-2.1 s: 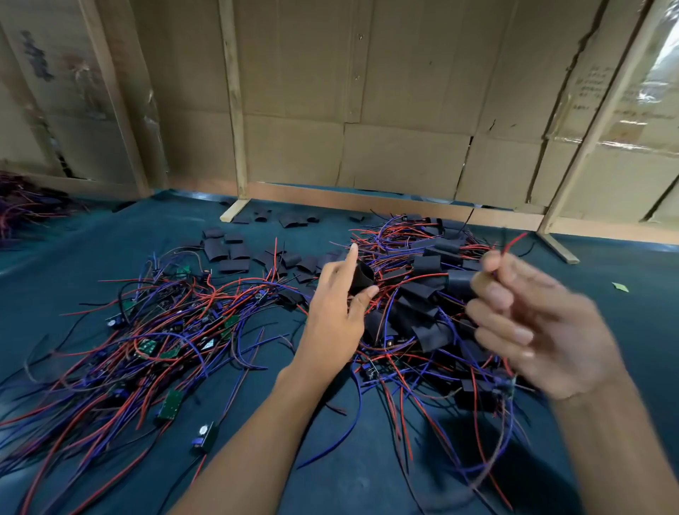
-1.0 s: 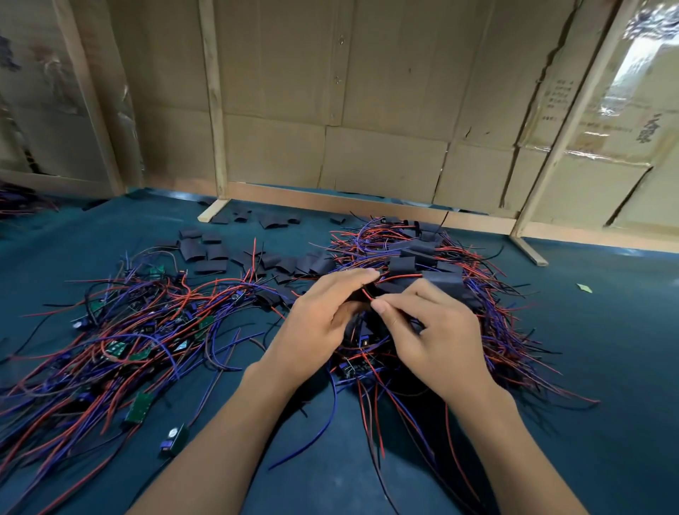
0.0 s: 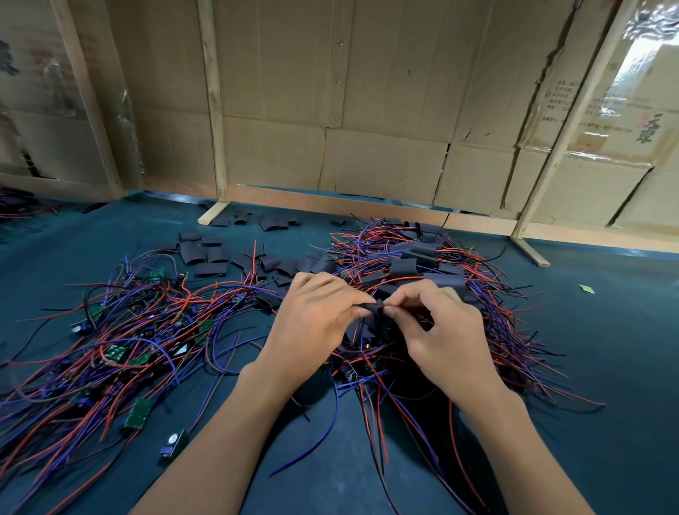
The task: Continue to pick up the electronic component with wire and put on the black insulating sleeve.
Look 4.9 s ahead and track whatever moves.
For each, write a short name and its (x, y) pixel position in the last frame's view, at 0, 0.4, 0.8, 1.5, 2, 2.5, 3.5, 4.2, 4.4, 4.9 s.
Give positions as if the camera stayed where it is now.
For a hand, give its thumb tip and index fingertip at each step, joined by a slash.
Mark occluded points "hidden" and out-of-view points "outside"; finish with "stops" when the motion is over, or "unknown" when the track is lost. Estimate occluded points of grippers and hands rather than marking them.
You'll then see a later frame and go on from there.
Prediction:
black insulating sleeve: (367, 308) (339, 287) (330, 282) (352, 289) (373, 299) (379, 304) (436, 256) stops
small circuit board with wires: (390, 308) (416, 316) (417, 296) (413, 301) (396, 302) (394, 305) (436, 256) stops
left hand: (366, 304)/(369, 299) (340, 288)/(344, 282) (334, 284)/(340, 275) (359, 299)/(359, 278) (375, 308)/(373, 281) (379, 314)/(381, 284) (344, 303)/(333, 269) (211, 306)/(199, 294) (214, 295)/(207, 292) (278, 299)/(273, 289)
right hand: (388, 312)/(390, 302) (403, 325)/(408, 303) (420, 293)/(417, 290) (412, 310)/(409, 289) (409, 313)/(402, 295) (402, 311)/(397, 295) (453, 253)/(454, 240) (341, 335)/(330, 328) stops

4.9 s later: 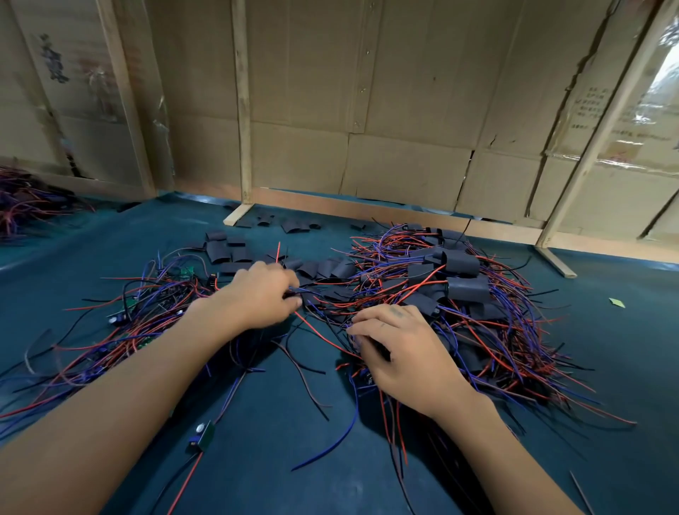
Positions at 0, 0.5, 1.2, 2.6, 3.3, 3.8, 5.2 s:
black insulating sleeve: hidden hidden (383, 298) (382, 296) (431, 270) (420, 275) (410, 281)
small circuit board with wires: (291, 294) (292, 268) (318, 290) (326, 264) (376, 288) (388, 292) (389, 292)
left hand: (300, 299)/(295, 289) (310, 271)/(306, 241) (354, 298)/(352, 251) (336, 264)/(362, 270) (373, 289)/(380, 276) (381, 290)/(388, 275) (387, 303)/(383, 282)
right hand: (363, 338)/(352, 332) (366, 336)/(351, 327) (382, 298)/(377, 281) (391, 294)/(380, 284) (440, 268)/(427, 273) (424, 274)/(412, 276) (417, 277)/(416, 273)

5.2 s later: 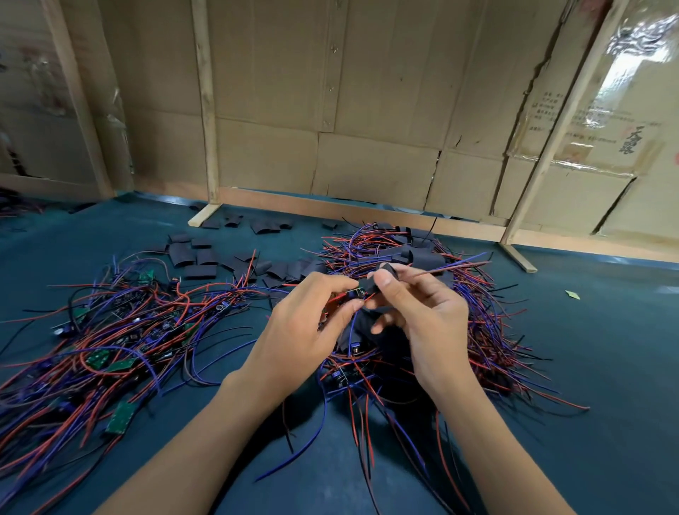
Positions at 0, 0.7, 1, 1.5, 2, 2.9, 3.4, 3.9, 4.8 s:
black insulating sleeve: (376, 280) (381, 276) (383, 275) (379, 277) (372, 284) (421, 234) (424, 236) stops
small circuit board with wires: (355, 292) (364, 286) (366, 285) (367, 285) (366, 288) (421, 235) (424, 236) stops
left hand: (353, 303)/(349, 282) (351, 297)/(350, 281) (348, 295)/(352, 283) (348, 296)/(353, 283) (356, 300)/(353, 287) (344, 300)/(350, 295) (245, 290)/(232, 277) (243, 304)/(227, 289) (198, 323)/(187, 298)
right hand: (381, 276)/(382, 272) (389, 265)/(376, 275) (390, 261)/(375, 281) (384, 268)/(371, 282) (378, 275)/(370, 287) (415, 229)/(419, 228) (390, 238)/(386, 239) (299, 374)/(290, 364) (307, 366)/(299, 350)

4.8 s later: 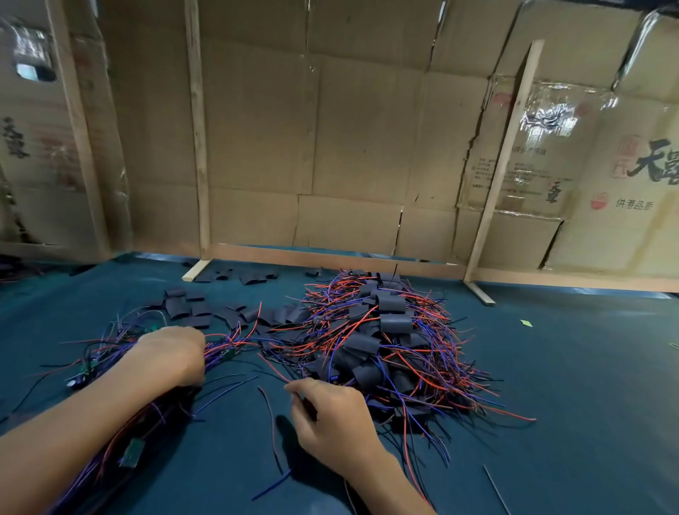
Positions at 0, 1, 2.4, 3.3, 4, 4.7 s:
small circuit board with wires: hidden (210, 355) (312, 386) (367, 388) (353, 388) (346, 395)
black insulating sleeve: hidden hidden hidden hidden (296, 319) (283, 332)
left hand: (197, 368)/(187, 347) (193, 366)/(192, 362) (326, 396)/(329, 365) (207, 324)/(204, 319) (289, 319)/(288, 317) (277, 334)/(283, 333)
right hand: (293, 397)/(286, 385) (294, 401)/(285, 386) (331, 356)/(310, 366) (356, 355)/(345, 353) (335, 357)/(327, 369) (332, 376)/(330, 386)

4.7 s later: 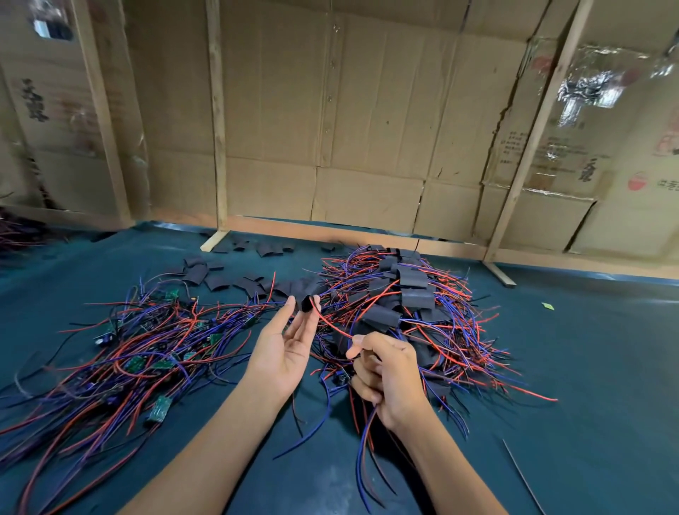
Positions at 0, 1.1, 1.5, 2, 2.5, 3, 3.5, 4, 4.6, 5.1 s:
small circuit board with wires: (367, 363) (369, 361) (356, 348) (363, 354) (335, 339) (344, 327) (339, 321) (339, 316) (389, 235) (405, 260)
black insulating sleeve: (303, 301) (339, 311) (336, 310) (335, 313) (322, 304) (331, 310) (332, 310) (336, 312) (389, 235) (405, 260)
left hand: (299, 301)/(304, 301) (335, 312)/(331, 298) (334, 309)/(330, 296) (332, 313)/(324, 294) (318, 303)/(310, 290) (327, 310)/(318, 292) (330, 312)/(322, 293) (333, 313)/(323, 293) (329, 309)/(334, 299) (301, 301)/(309, 296)
right hand: (354, 345)/(351, 354) (362, 342)/(357, 340) (341, 351)/(350, 330) (359, 355)/(350, 340) (332, 339)/(335, 334) (342, 337)/(343, 329) (345, 338)/(347, 330) (346, 332)/(344, 331) (402, 240)/(403, 249) (407, 281)/(399, 258)

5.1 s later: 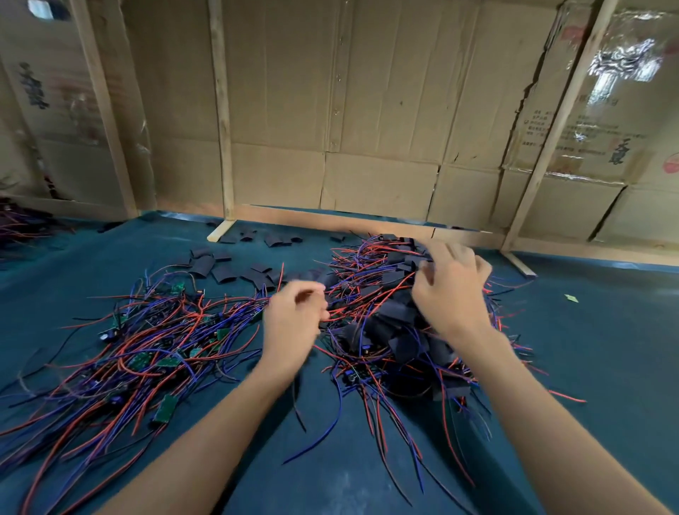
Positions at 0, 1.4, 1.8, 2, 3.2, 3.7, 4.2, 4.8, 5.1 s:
small circuit board with wires: hidden (283, 190) (369, 325) (370, 340) (383, 367) (383, 379) (398, 387) (388, 380) (372, 367)
black insulating sleeve: hidden hidden hidden hidden hidden (328, 287) (330, 299) (348, 314) (345, 314)
left hand: (311, 296)/(319, 290) (285, 192)/(292, 177) (362, 330)/(372, 330) (355, 349)/(355, 347) (255, 283)/(262, 260) (337, 305)/(332, 281) (323, 313)/(333, 285) (338, 323)/(355, 301) (328, 319)/(347, 298)
right hand: (424, 275)/(416, 249) (367, 335)/(350, 319) (387, 294)/(365, 288) (383, 298)/(361, 295) (366, 313)/(343, 316) (358, 321)/(342, 322) (357, 328)/(365, 350) (361, 336)/(344, 341) (353, 355)/(346, 332)

